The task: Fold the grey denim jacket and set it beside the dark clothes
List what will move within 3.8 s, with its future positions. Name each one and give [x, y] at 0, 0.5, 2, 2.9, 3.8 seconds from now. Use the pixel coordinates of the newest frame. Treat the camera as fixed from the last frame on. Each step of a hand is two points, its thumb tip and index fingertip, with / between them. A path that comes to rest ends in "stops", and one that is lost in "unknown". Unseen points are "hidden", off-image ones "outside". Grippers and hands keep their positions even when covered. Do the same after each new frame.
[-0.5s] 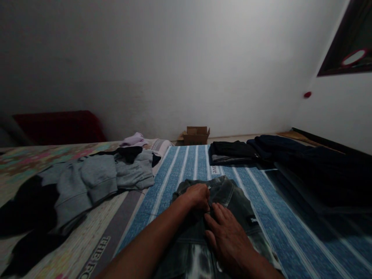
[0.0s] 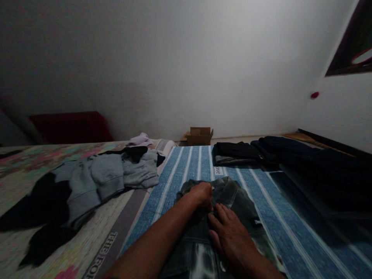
grey denim jacket: [216, 239] [216, 238] [216, 239] [219, 247] [221, 247]
left hand: [210, 213]/[209, 206] [210, 213]/[209, 205] [209, 213]/[208, 206] [207, 194]/[210, 193] [182, 196]/[188, 195]
right hand: [210, 231]/[207, 217] [210, 232]/[207, 218] [209, 232]/[207, 217] [214, 233]/[211, 217] [210, 227]/[211, 210]

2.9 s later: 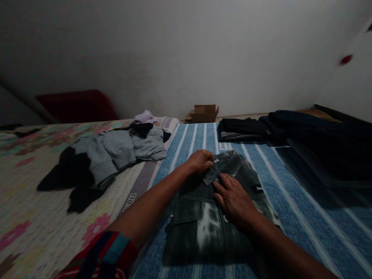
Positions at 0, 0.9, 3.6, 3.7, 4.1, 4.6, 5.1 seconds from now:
grey denim jacket: [220, 205] [222, 206] [214, 200] [215, 200] [216, 201] [217, 202] [219, 204]
left hand: [210, 165]/[212, 164] [187, 167]/[192, 166] [196, 159]/[195, 156] [194, 158]/[193, 155] unknown
right hand: [216, 195]/[213, 183] [213, 190]/[214, 178] [213, 185]/[217, 175] [213, 186]/[216, 176] [212, 188]/[214, 176] stops

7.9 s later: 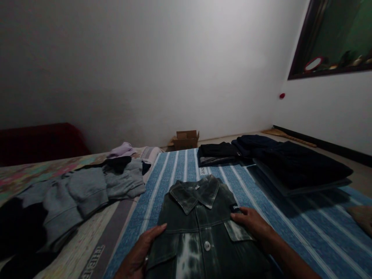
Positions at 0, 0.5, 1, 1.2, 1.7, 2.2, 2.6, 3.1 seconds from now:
grey denim jacket: [203, 231] [206, 212] [216, 143] [218, 143] [218, 148] [219, 147] [223, 147] [223, 147]
right hand: [230, 214]/[227, 215] [232, 200]/[228, 198] [231, 133]/[230, 133] [232, 137]/[233, 137] [233, 146]/[235, 145] [226, 154]/[228, 154] [233, 209]/[228, 205] outside/[243, 272]

